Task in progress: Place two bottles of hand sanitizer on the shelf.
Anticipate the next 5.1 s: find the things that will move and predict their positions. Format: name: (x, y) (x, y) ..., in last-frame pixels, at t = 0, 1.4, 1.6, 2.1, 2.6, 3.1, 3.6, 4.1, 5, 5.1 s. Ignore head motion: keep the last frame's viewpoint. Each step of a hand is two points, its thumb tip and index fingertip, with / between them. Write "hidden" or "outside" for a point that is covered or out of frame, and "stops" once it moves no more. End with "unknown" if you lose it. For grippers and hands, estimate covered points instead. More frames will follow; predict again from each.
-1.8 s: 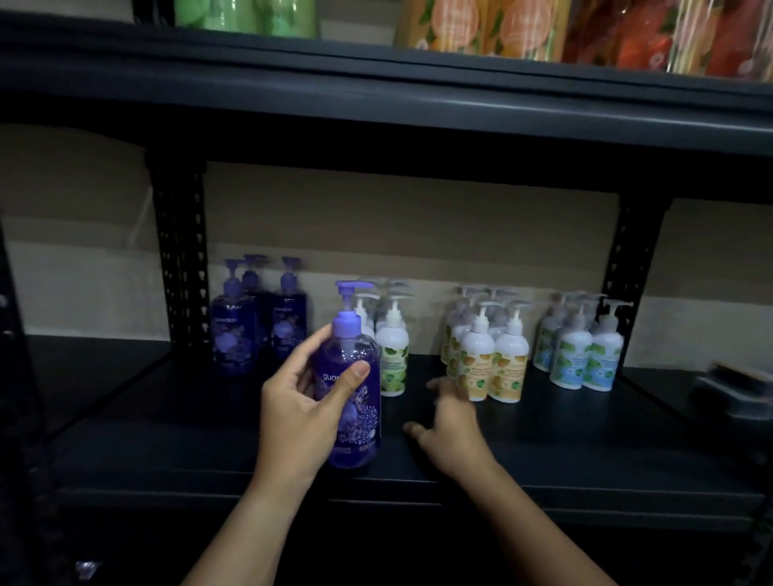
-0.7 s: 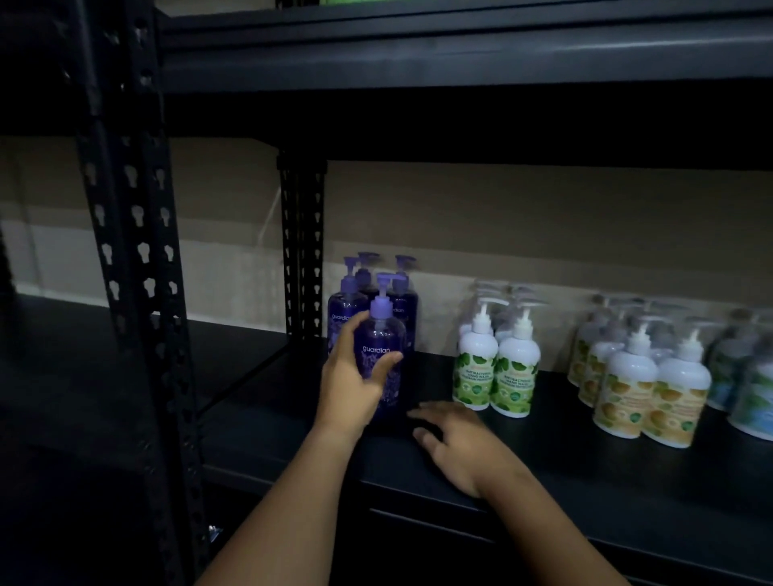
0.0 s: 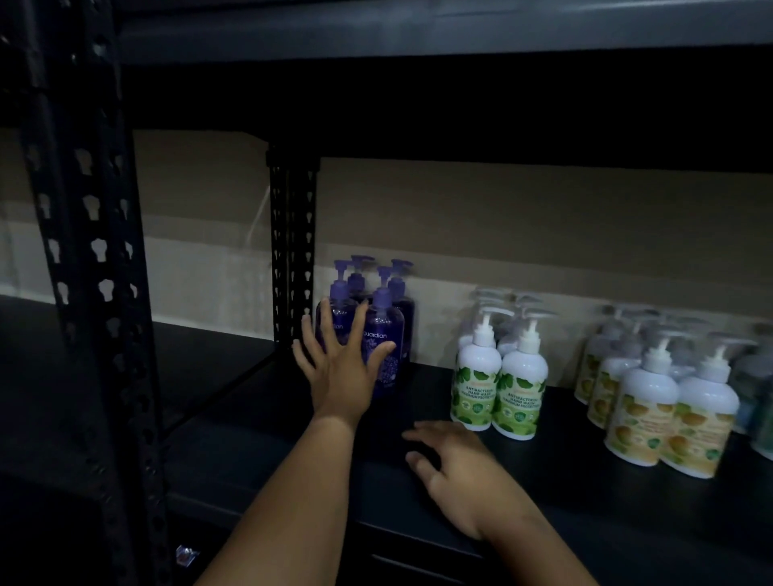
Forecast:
left hand: (388, 341)/(360, 302) (392, 343)/(353, 301) (382, 374)/(347, 317) (411, 562)/(395, 508) outside outside outside outside outside outside
right hand: (408, 448)/(399, 424) (407, 451)/(401, 428) (407, 451)/(412, 441) outside/(430, 555) outside outside outside outside outside outside

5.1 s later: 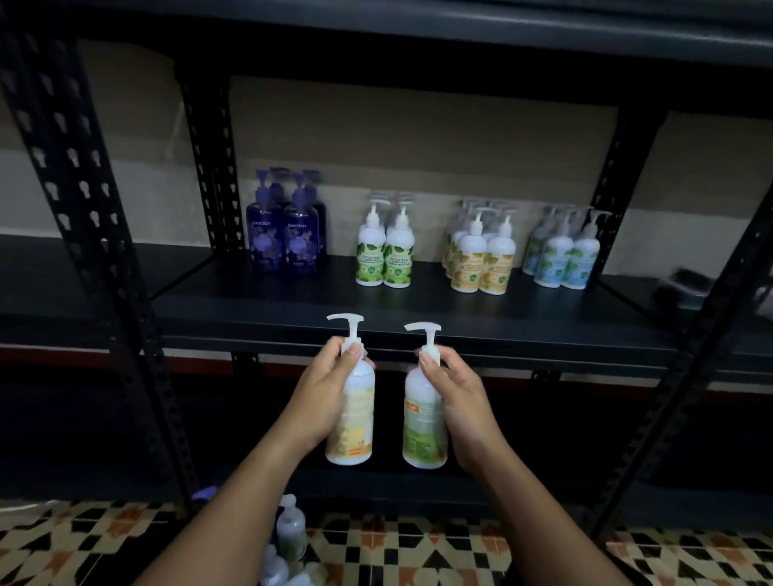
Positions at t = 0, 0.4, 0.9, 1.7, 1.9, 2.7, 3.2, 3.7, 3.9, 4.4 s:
white pump bottle with orange label: (351, 407) (356, 412) (366, 398) (364, 395) (360, 390) (365, 377) (360, 308) (332, 258) (329, 261) (322, 263)
white pump bottle with green label: (425, 412) (431, 427) (433, 410) (426, 402) (426, 405) (434, 394) (415, 334) (388, 286) (380, 283) (370, 265)
left hand: (360, 340)/(364, 363) (398, 406)/(363, 368) (385, 379)/(378, 348) (409, 389)/(374, 334) (391, 383)/(366, 333) (395, 386)/(358, 339) (386, 319)/(358, 271) (357, 261)/(318, 222) (352, 264)/(309, 226) (345, 266)/(302, 232)
right hand: (420, 355)/(412, 358) (395, 395)/(421, 382) (412, 386)/(430, 365) (403, 392)/(426, 362) (404, 394)/(421, 355) (414, 395)/(431, 347) (390, 348)/(421, 307) (371, 297)/(397, 262) (359, 293)/(391, 260) (347, 285)/(377, 266)

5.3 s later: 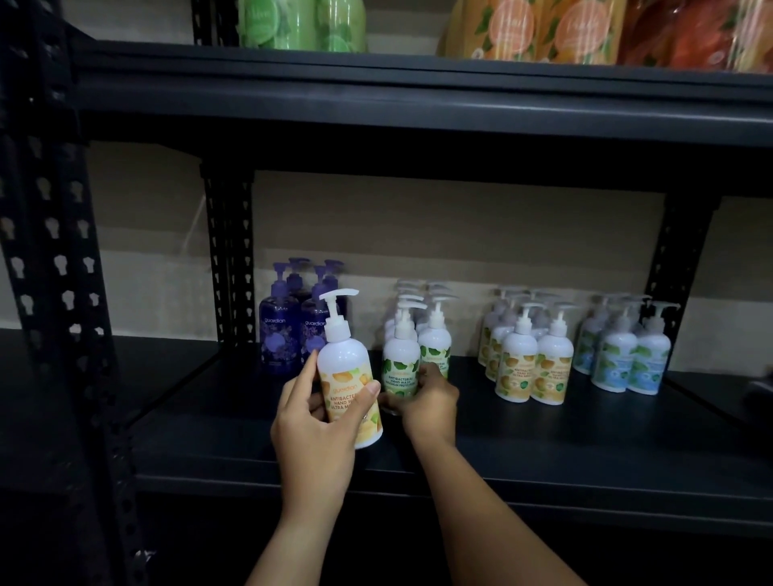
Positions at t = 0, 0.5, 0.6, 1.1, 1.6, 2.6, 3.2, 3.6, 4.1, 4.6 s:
white pump bottle with orange label: (348, 387) (348, 384) (349, 384) (350, 385) (390, 392) (552, 413) (529, 384) (525, 376) stops
left hand: (377, 387)/(322, 346) (376, 387)/(322, 343) (377, 386)/(325, 343) (376, 388)/(325, 343) (417, 399)/(375, 351) (593, 438)/(543, 386) (569, 417)/(523, 392) (562, 415)/(518, 393) (556, 412)/(521, 396) (554, 433)/(518, 416)
right hand: (381, 401)/(407, 383) (377, 399)/(409, 379) (379, 400)/(408, 380) (381, 399)/(407, 381) (424, 426)/(449, 390) (599, 445)/(596, 424) (592, 436)/(595, 417) stops

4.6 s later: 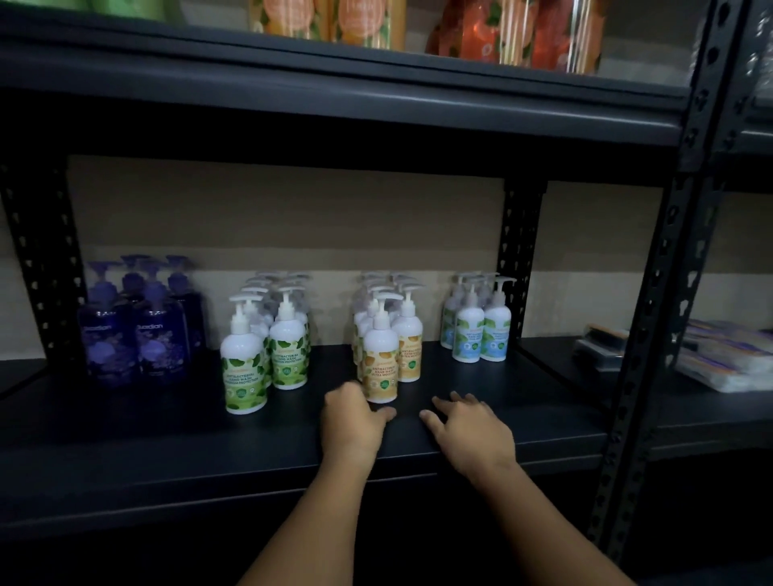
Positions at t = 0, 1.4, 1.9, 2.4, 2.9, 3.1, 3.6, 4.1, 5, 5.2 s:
white pump bottle with blue label: hidden outside outside outside outside outside outside outside (203, 571) (189, 562)
white pump bottle with green label: hidden outside outside outside outside outside outside outside (305, 567) (293, 562)
left hand: (396, 410)/(367, 398) outside outside outside (205, 511)/(208, 542) (220, 509)/(214, 534) (245, 583)/(215, 525) (232, 541)/(239, 484) (220, 536)/(218, 461) outside/(206, 464)
right hand: (426, 406)/(433, 393) outside outside outside (272, 521)/(263, 526) (283, 505)/(281, 523) outside/(323, 516) (284, 551)/(297, 498) outside/(325, 496) (259, 581)/(305, 500)

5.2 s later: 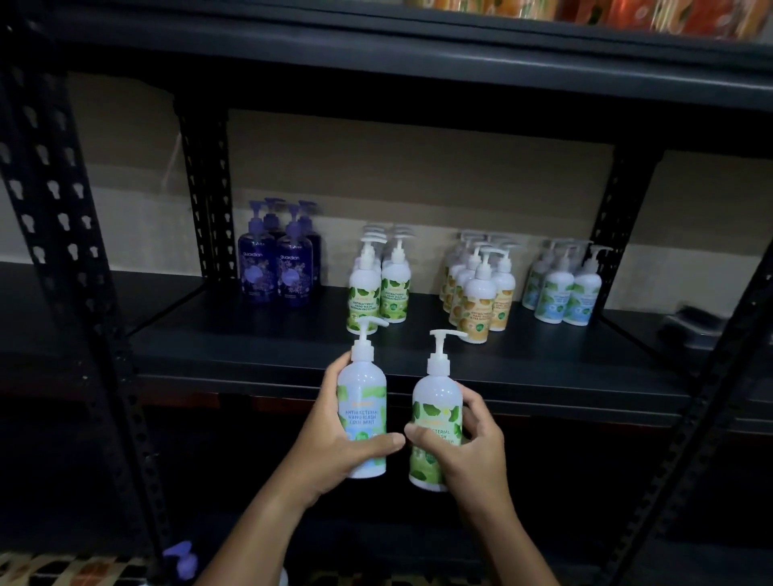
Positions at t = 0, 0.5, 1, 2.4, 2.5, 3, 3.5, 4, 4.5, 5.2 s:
white pump bottle with blue label: (362, 413) (349, 340) (331, 303) (340, 301) (346, 302) (441, 321) (569, 327) (595, 329) (583, 306) (576, 297)
white pump bottle with green label: (435, 426) (419, 355) (399, 322) (393, 299) stops
left hand: (404, 440)/(368, 354) (375, 372)/(341, 308) (358, 323)/(319, 272) (366, 326)/(326, 273) (370, 326)/(331, 273) (455, 353)/(432, 295) (580, 354)/(563, 302) (611, 357)/(584, 312) (598, 345)/(567, 318) (596, 337)/(559, 310)
right hand: (407, 436)/(436, 391) (393, 365)/(424, 316) (374, 331)/(405, 290) (374, 332)/(406, 298) (379, 341)/(416, 298) (514, 359)/(529, 346) (609, 365)/(609, 361) (616, 360)/(615, 359) (619, 350)/(613, 352) (620, 347)/(613, 344)

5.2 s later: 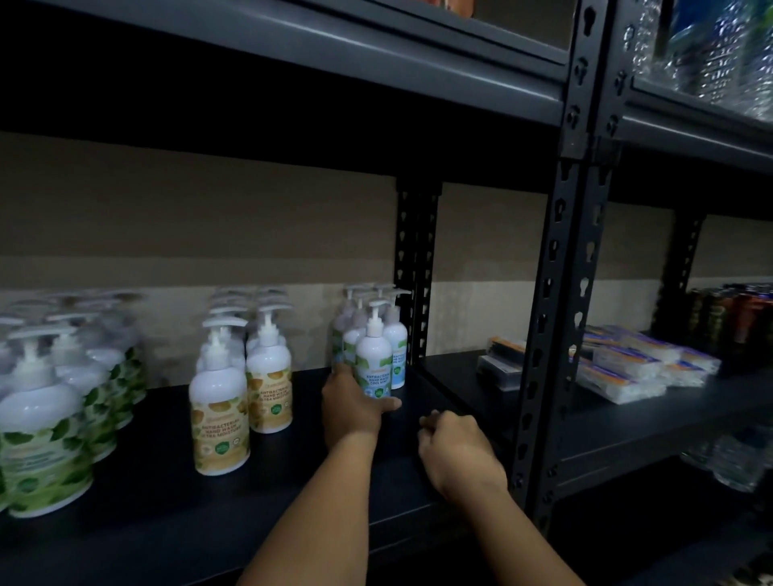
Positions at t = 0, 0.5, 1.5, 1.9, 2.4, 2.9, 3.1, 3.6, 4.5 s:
left hand: (405, 407)/(361, 378) (404, 405)/(361, 374) (398, 407)/(358, 379) (390, 433)/(351, 400) outside outside unknown
right hand: (425, 423)/(422, 416) (425, 423)/(423, 414) (426, 424)/(422, 414) (422, 427)/(428, 440) outside outside outside outside outside

